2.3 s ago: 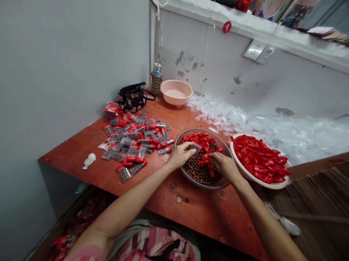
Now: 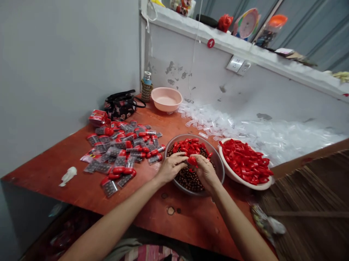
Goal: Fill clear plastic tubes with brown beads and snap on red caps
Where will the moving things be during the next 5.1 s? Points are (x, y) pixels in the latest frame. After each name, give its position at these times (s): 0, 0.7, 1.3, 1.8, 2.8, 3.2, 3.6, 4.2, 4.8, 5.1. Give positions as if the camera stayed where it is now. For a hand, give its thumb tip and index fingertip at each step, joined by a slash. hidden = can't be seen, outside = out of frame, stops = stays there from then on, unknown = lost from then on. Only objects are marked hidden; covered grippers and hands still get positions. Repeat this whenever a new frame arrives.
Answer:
clear plastic tube: hidden hidden hidden hidden hidden (246, 197) (201, 174) (192, 165) (203, 166) (201, 161)
left hand: (187, 165)/(192, 159) (186, 161)/(190, 155) (180, 156)/(184, 149) (183, 163)/(186, 157) (194, 160)/(195, 155) (196, 153)/(198, 146) (170, 150)/(169, 141) (179, 158)/(178, 144) (205, 170)/(206, 165) (202, 164)/(199, 160)
right hand: (197, 157)/(195, 156) (197, 154)/(187, 154) (197, 174)/(193, 171) (194, 173)/(194, 167) (252, 195)/(254, 197) (245, 201)/(245, 190) (204, 179)/(198, 171) (194, 169)/(192, 159) (209, 170)/(207, 162) (211, 170)/(209, 170)

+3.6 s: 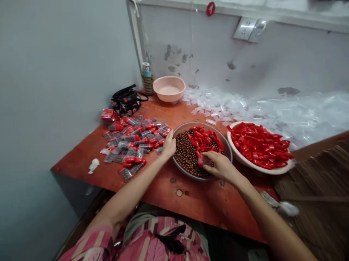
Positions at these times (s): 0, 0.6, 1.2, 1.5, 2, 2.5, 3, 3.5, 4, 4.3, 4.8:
clear plastic tube: (205, 160) (196, 152) (206, 152) (203, 148) (198, 147) (199, 149) (199, 151) (199, 152) (199, 154) stops
red cap: hidden hidden hidden hidden hidden (214, 144) (207, 151) (207, 155) (205, 153) (207, 156) (204, 151)
left hand: (174, 140)/(173, 130) (182, 146)/(179, 133) (207, 156)/(210, 151) (203, 151)/(201, 147) (196, 150)/(200, 142) (202, 153)/(204, 147) (200, 150)/(203, 147) (200, 151)/(203, 148) (204, 158)/(210, 156) (203, 158)/(209, 155) (201, 154)/(206, 149)
right hand: (208, 165)/(203, 157) (198, 156)/(196, 146) (212, 156)/(210, 148) (215, 155)/(213, 156) (203, 157)/(206, 158) (213, 149)/(214, 140) (209, 150)/(210, 150) (206, 159)/(205, 152) (210, 158)/(206, 149) (210, 161)/(205, 154) (217, 160)/(212, 151)

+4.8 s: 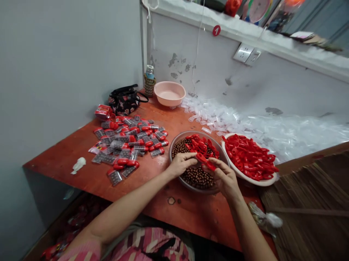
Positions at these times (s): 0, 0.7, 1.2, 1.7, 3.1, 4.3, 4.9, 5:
clear plastic tube: (198, 162) (198, 167) (180, 137) (162, 123) hidden hidden hidden hidden
red cap: (202, 158) (203, 166) (186, 137) hidden hidden hidden hidden hidden
clear plastic tube: hidden hidden hidden hidden (199, 159) (195, 158) (190, 155) (190, 153)
left hand: (199, 160)/(204, 156) (201, 166)/(208, 164) (182, 140)/(185, 135) (164, 126)/(165, 122) (199, 155)/(200, 155) (195, 160)/(199, 158) (193, 157)/(197, 154) (193, 155)/(196, 151)
right hand: (214, 168)/(210, 158) (206, 163)/(201, 160) (207, 131)/(203, 131) (201, 126)/(203, 128) (202, 161)/(200, 155) (199, 162)/(199, 151) (207, 170)/(206, 166) (211, 166)/(209, 164)

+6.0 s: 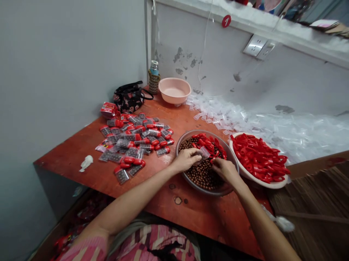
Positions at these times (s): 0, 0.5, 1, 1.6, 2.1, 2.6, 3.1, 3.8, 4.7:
clear plastic tube: (198, 154) (199, 153) (199, 158) (201, 165) (202, 156) (201, 161) (190, 147) hidden hidden
red cap: hidden (206, 154) (206, 156) (206, 165) (205, 152) (206, 161) (197, 145) hidden hidden
left hand: (203, 157)/(205, 155) (203, 155)/(203, 153) (203, 161)/(209, 158) (201, 166)/(207, 162) (201, 156)/(205, 151) (201, 161)/(206, 158) (191, 148)/(194, 140) (208, 159)/(209, 150) (195, 148)/(198, 144)
right hand: (213, 165)/(212, 162) (205, 155)/(204, 150) (210, 161)/(207, 153) (208, 168)/(206, 166) (219, 163)/(216, 152) (208, 159)/(202, 153) (212, 147)/(209, 143) (212, 157)/(213, 156) (204, 167)/(198, 166)

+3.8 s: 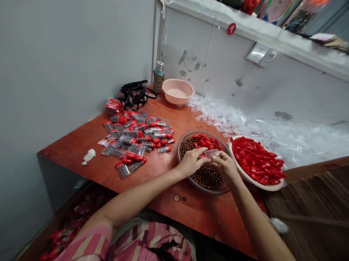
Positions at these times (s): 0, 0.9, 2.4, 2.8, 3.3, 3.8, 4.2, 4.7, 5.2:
clear plastic tube: (211, 154) hidden (203, 153) (204, 155) (204, 156) (203, 160) (202, 162) (207, 164) (206, 163)
left hand: (208, 158)/(210, 149) (197, 147)/(199, 144) (206, 157)/(209, 153) (206, 157)/(208, 155) (204, 159)/(208, 155) (206, 163)/(211, 162) (206, 164)/(211, 160) (207, 164)/(212, 159) (207, 160)/(210, 158)
right hand: (212, 156)/(213, 156) (203, 167)/(198, 165) (225, 170)/(221, 165) (215, 161)/(212, 162) (216, 163)/(214, 160) (212, 165)/(211, 161) (211, 166)/(209, 160) (216, 158)/(209, 156) (211, 151)/(202, 153)

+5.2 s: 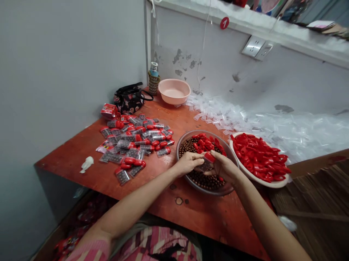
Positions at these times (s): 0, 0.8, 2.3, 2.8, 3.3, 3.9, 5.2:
left hand: (207, 162)/(211, 159) (208, 165)/(213, 160) (187, 151)/(186, 140) (172, 145)/(173, 138) (180, 150)/(185, 136) (198, 154)/(203, 144) (208, 160)/(206, 156)
right hand: (210, 152)/(202, 154) (213, 160)/(206, 156) unknown

